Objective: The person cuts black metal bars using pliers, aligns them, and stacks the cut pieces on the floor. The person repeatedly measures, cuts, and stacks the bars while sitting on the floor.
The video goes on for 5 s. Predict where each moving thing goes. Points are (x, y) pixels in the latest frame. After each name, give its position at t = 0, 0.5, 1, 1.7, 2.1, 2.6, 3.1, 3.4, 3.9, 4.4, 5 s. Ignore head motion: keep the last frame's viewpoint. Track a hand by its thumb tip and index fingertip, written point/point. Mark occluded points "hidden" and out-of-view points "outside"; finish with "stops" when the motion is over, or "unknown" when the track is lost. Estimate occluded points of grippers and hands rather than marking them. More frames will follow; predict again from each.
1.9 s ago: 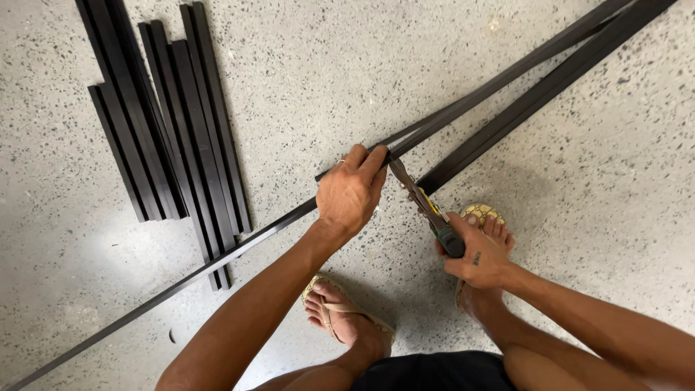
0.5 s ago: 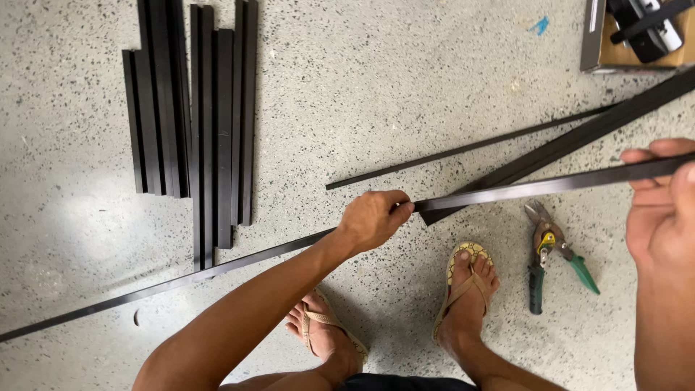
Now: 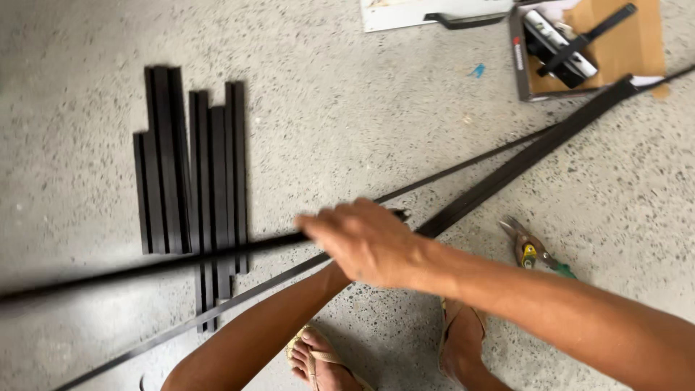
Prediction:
wide black metal profile: (527, 159) (527, 159) (527, 159) (509, 167) (500, 158) outside outside outside (447, 90) (473, 129) (482, 120)
short narrow black metal strip: (195, 258) (574, 103) (561, 89) (604, 165) (645, 90) outside outside outside (470, 88) (492, 123) (500, 110)
long narrow black metal strip: (223, 308) (243, 257) (250, 230) stops
left hand: (410, 226)/(409, 222) (399, 199)/(394, 192) (365, 179)/(364, 166) (441, 207)/(432, 180) (462, 203)/(459, 189) (545, 105)/(537, 80) (530, 140)/(529, 140) (535, 156)/(529, 159) (482, 118)/(478, 99) (519, 146)/(492, 110) (518, 131)/(489, 114)
right hand: (327, 221)/(302, 214) (523, 116)/(558, 89) (529, 91)/(535, 89) (551, 194)/(558, 180) (573, 173)/(589, 154) (593, 176)/(613, 140) (536, 187)/(561, 156) (533, 185)/(556, 157) (501, 208)/(511, 191) (493, 202)/(495, 185) (498, 200)/(499, 182)

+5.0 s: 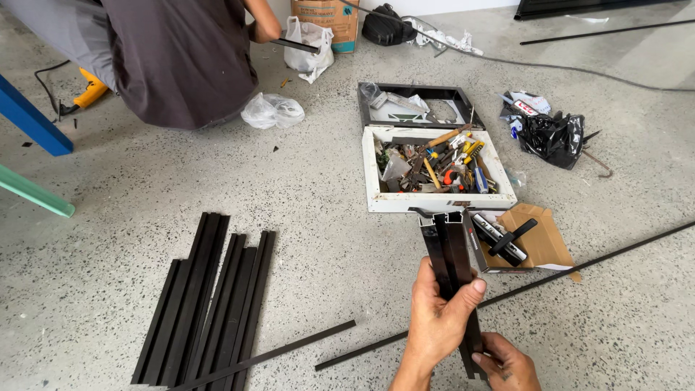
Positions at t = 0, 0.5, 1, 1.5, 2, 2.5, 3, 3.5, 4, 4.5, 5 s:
wide black metal profile: (456, 280) (451, 278) (448, 276) (436, 299) (437, 307) (434, 308) (432, 307) (500, 277) (534, 307) (532, 314) (526, 300)
short narrow black metal strip: (468, 274) (463, 272) (459, 267) (448, 297) (448, 305) (446, 306) (444, 305) (513, 280) (545, 309) (546, 315) (536, 303)
left hand: (483, 283)/(463, 271) (478, 278)/(460, 270) (473, 269)/(453, 261) (431, 234)/(399, 214) (429, 233)/(402, 220) (420, 227)/(401, 220) (415, 218)/(393, 211) (484, 317)/(476, 273) (532, 389)/(529, 322) (514, 386)/(527, 326) (507, 372)/(507, 308)
right hand: (478, 357)/(476, 339) (477, 359)/(475, 339) (477, 363)/(474, 343) (477, 371)/(472, 354) (476, 375)/(470, 356) (474, 373)/(470, 355) (475, 374)/(473, 358) (504, 342)/(504, 331) (541, 317)/(536, 312) (538, 315)/(548, 315) (523, 317)/(527, 307)

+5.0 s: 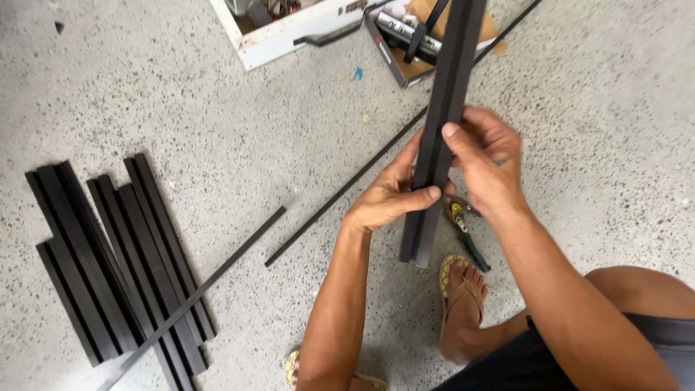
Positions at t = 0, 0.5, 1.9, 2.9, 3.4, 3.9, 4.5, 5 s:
green-handled tin snips: (460, 222) (460, 222) (461, 220) (464, 195) (438, 208) (435, 211) (429, 212) (427, 215)
wide black metal profile: (443, 114) (430, 146) (413, 183) stops
short narrow black metal strip: (457, 109) (490, 75) (242, 225) (293, 255) (273, 281) (269, 273) stops
left hand: (439, 197)/(430, 127) (408, 207)/(401, 180) (81, 250)/(173, 197) (356, 167)/(357, 186) (372, 179)/(368, 167) (374, 184)/(366, 167) stops
right hand: (447, 130)/(449, 117) (465, 116)/(472, 104) (455, 257)/(487, 197) (465, 236)/(480, 183) (449, 251)/(460, 203) (450, 255)/(459, 208) (445, 258)/(453, 212) (446, 256)/(446, 209)

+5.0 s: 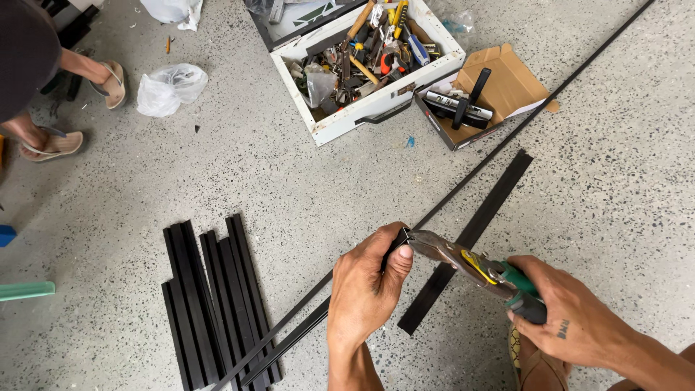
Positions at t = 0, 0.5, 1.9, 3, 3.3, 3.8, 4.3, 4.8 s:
green-handled tin snips: (483, 272) (477, 273) (465, 265) (465, 269) (466, 270) (461, 264) stops
short narrow black metal strip: (324, 311) (317, 306) (319, 306) (314, 301) (314, 300) (310, 299) (312, 293) (309, 292)
left hand: (413, 244)/(405, 227) (410, 247)/(403, 231) (399, 236)/(387, 217) (398, 240)/(387, 218) (401, 238)/(389, 219) (388, 234)/(376, 216) (395, 231)/(385, 213) (398, 232)/(389, 216)
right hand: (506, 315)/(503, 265) (510, 321)/(497, 274) (485, 318)/(485, 266) (494, 315)/(492, 277) (499, 313)/(495, 283) (490, 311)/(487, 263) (477, 310)/(486, 253) (480, 313)/(481, 273)

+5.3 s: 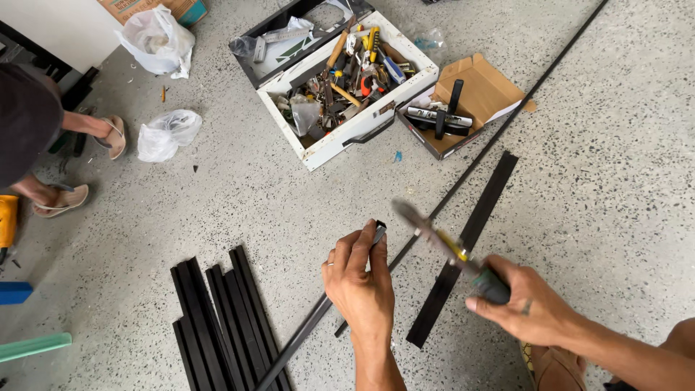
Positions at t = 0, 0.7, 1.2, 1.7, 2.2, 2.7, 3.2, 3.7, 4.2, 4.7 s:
green-handled tin snips: (454, 251) (542, 191) (486, 248) (479, 251) (477, 253) (478, 253) (476, 256) (476, 258) (472, 259) (473, 263)
short narrow black metal strip: (323, 305) (299, 304) (252, 317) (205, 339) (195, 345) (194, 345) (196, 343) (199, 347) (202, 350) (202, 340)
left hand: (382, 237)/(372, 223) (395, 239)/(388, 225) (381, 247)/(378, 228) (368, 267)/(371, 241) (368, 268)/(371, 244) (364, 266)/(369, 245) (366, 269)/(371, 246) (366, 273)/(373, 249) stops
right hand: (468, 305)/(479, 288) (520, 246)/(517, 223) (541, 283)/(533, 226) (543, 279)/(537, 222) (550, 282)/(542, 223) (544, 282)/(537, 224) (547, 284)/(537, 225) (550, 284)/(542, 229) (548, 286)/(541, 228) (552, 287)/(541, 247)

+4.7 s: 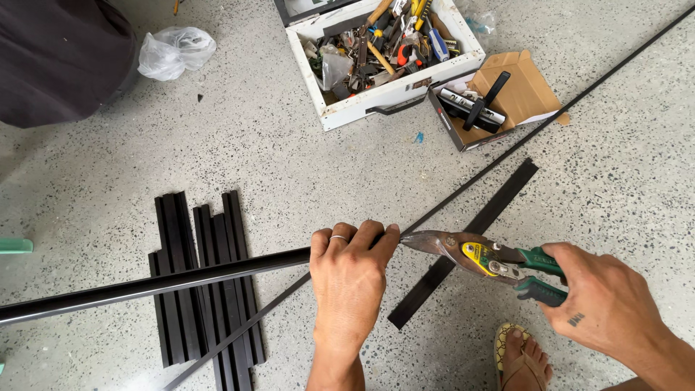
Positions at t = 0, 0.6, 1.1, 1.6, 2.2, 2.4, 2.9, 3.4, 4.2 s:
green-handled tin snips: (488, 260) (509, 245) (561, 252) (553, 250) (587, 207) (587, 252) (576, 292) stops
wide black metal profile: (451, 260) (451, 260) (451, 260) (451, 260) (451, 260) (451, 260) (451, 260) (480, 222) (525, 146)
short narrow black metal strip: (195, 278) (196, 270) (238, 247) (229, 259) (243, 258) (262, 288) (430, 282) (658, 213) (598, 161)
left hand: (379, 249)/(394, 227) (382, 245)/(403, 220) (414, 246)/(441, 217) (404, 248)/(430, 221) (409, 240)/(417, 218) (408, 243)/(415, 216) (508, 197)/(501, 187) (474, 242)/(453, 221) (468, 230)/(475, 201)
right hand: (548, 299)/(547, 259) (572, 281)/(575, 231) (616, 288)/(630, 235) (607, 287)/(613, 234) (602, 255)/(612, 213) (586, 293)/(623, 283) (538, 300)/(500, 262) outside (540, 166)/(558, 147)

